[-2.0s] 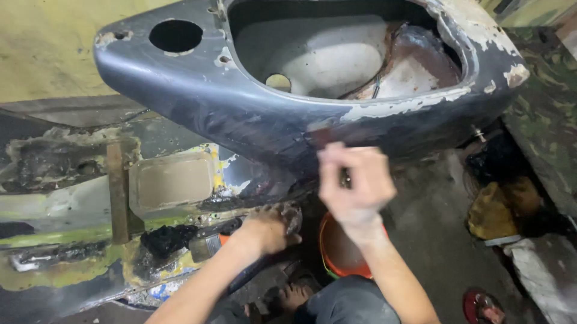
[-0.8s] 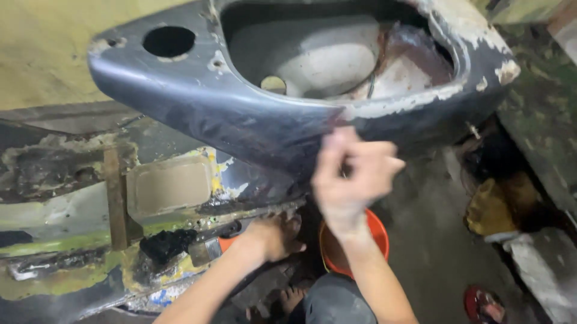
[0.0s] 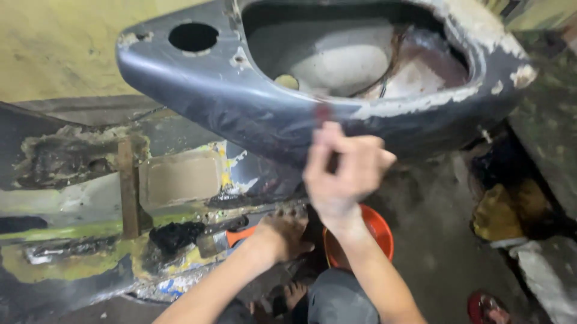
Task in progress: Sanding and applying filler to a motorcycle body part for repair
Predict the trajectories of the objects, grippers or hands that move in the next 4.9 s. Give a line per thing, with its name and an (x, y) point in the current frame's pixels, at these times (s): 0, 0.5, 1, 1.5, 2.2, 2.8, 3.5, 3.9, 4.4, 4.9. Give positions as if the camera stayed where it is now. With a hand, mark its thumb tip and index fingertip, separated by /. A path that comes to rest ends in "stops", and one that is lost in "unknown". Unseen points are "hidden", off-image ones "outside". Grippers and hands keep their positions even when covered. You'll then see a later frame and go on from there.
small reddish-brown sandpaper piece: (324, 113) (260, 155) (291, 170) (285, 178) (283, 184) (279, 186) (278, 185) (280, 177) (287, 176) (300, 165)
left hand: (315, 245)/(305, 225) (307, 246)/(299, 232) (288, 227)/(266, 227) (283, 183)/(266, 180) (270, 181)/(264, 182) (261, 184)/(261, 181) (256, 191)/(250, 195) (255, 184)/(251, 186) (267, 173)/(267, 179) (275, 164)/(271, 175)
right hand: (325, 125)/(321, 137) (281, 155)/(282, 170) (310, 172)/(306, 172) (299, 179)/(295, 179) (293, 189)/(302, 190) (295, 188)/(300, 190) (292, 190)/(301, 192) (293, 183)/(303, 185) (304, 181)/(309, 184) (317, 168)/(321, 175)

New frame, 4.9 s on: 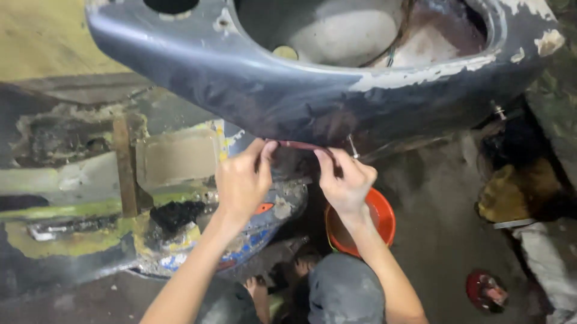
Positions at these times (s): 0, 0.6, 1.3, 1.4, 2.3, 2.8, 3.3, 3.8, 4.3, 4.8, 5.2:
small reddish-brown sandpaper piece: (300, 146) (292, 146) (355, 127) (349, 129) (385, 131) (405, 122) (441, 104) (439, 124) (389, 134) (399, 129) (444, 109)
left hand: (274, 144)/(270, 157) (267, 142)/(262, 157) (275, 162)/(262, 165) (284, 157)/(274, 163) (289, 158)/(276, 165) (288, 158)/(278, 167) (287, 158)/(278, 166) (288, 158)/(277, 165) (289, 158)/(278, 167) (289, 158)/(278, 170) (291, 158)/(279, 171)
right hand: (318, 149)/(322, 156) (307, 152)/(310, 156) (351, 133)/(356, 136) (338, 138)/(345, 144) (382, 136)/(386, 137) (399, 127)/(408, 125) (435, 110)/(446, 105) (433, 130)/(443, 124) (387, 140)/(390, 141) (396, 135)/(400, 135) (433, 116)/(439, 115)

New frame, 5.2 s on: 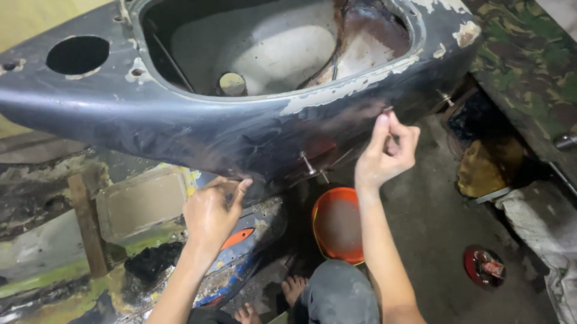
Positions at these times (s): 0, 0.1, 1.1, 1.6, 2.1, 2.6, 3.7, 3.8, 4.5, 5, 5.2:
small reddish-brown sandpaper piece: (388, 110) (376, 116) (357, 115) (339, 125) (333, 135) (313, 148) (283, 157) (278, 156) (308, 142) (316, 132) (331, 120)
right hand: (379, 118)/(384, 116) (372, 121)/(376, 120) (354, 121)/(357, 122) (336, 131)/(340, 130) (331, 141)/(335, 140) (314, 155)/(317, 153) (286, 160)/(286, 165) (282, 160)/(282, 164) (313, 150)/(316, 145) (317, 139)/(325, 136) (329, 127)/(337, 123)

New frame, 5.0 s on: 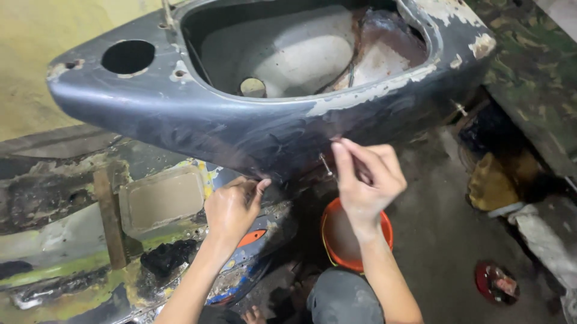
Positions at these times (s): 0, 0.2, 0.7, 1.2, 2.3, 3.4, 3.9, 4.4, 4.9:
small reddish-brown sandpaper piece: (336, 139) (351, 128) (405, 88) (333, 129) (247, 158) (326, 134) (332, 120) (244, 142) (259, 138)
left hand: (266, 185)/(258, 194) (266, 187)/(257, 195) (266, 186)/(256, 194) (267, 184)/(258, 193) (268, 187)/(255, 194) (266, 188)/(249, 195) (260, 187)/(246, 194) (227, 153)/(233, 136) (240, 152)/(241, 133)
right hand: (336, 146)/(345, 143) (348, 134)/(357, 131) (401, 95)/(411, 93) (334, 134)/(340, 137) (259, 157)/(256, 174) (333, 136)/(324, 148) (328, 127)/(328, 137) (262, 146)/(253, 141) (285, 130)/(275, 136)

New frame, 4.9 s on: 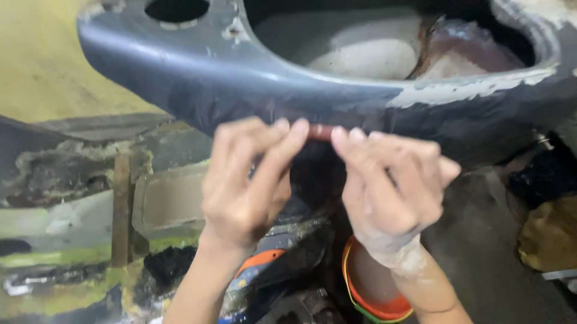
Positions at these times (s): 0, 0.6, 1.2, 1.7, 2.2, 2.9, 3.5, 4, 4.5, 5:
small reddish-brown sandpaper piece: (320, 132) (287, 203) (293, 198) (272, 207) (183, 195) (179, 188) (176, 194) (184, 192) (182, 193) (181, 175)
left hand: (293, 148)/(303, 122) (276, 206)/(274, 206) (274, 196)/(275, 187) (249, 208)/(255, 200) (176, 209)/(174, 198) (172, 196)/(171, 191) (171, 203)/(174, 203) (182, 206)/(181, 200) (177, 206)/(182, 203) (176, 199)/(180, 198)
right hand: (352, 127)/(340, 133) (300, 205)/(301, 205) (316, 195)/(321, 206) (287, 211)/(290, 212) (196, 200)/(197, 191) (192, 186)/(189, 179) (198, 190)/(190, 180) (192, 195)/(195, 185) (194, 188)/(197, 184) (205, 182)/(205, 183)

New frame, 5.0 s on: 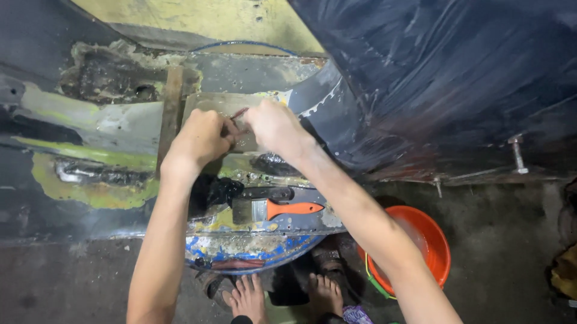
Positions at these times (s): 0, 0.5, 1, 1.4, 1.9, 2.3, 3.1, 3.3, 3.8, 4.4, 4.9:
small reddish-brown sandpaper piece: (238, 114) (238, 120) (241, 135) (240, 137) (240, 135) (235, 134) (236, 140) (233, 138) (237, 140) (240, 141) (235, 131)
left hand: (230, 138)/(233, 139) (231, 139)/(228, 128) (229, 135)/(232, 128) (230, 145)/(234, 140) (228, 133)/(232, 132) (223, 146)/(227, 146) (222, 147)/(224, 146) (224, 149)/(225, 146) (226, 145)/(228, 148) (229, 142)/(231, 139) (228, 138)/(227, 131)
right hand: (261, 128)/(259, 129) (249, 122)/(255, 124) (252, 120)/(249, 122) (255, 139)/(251, 134) (253, 135)/(258, 132) (247, 128)/(249, 130) (249, 138)/(247, 136) (247, 132)/(245, 132) (255, 127)/(247, 137) (257, 140)/(255, 147) (250, 127)/(249, 124)

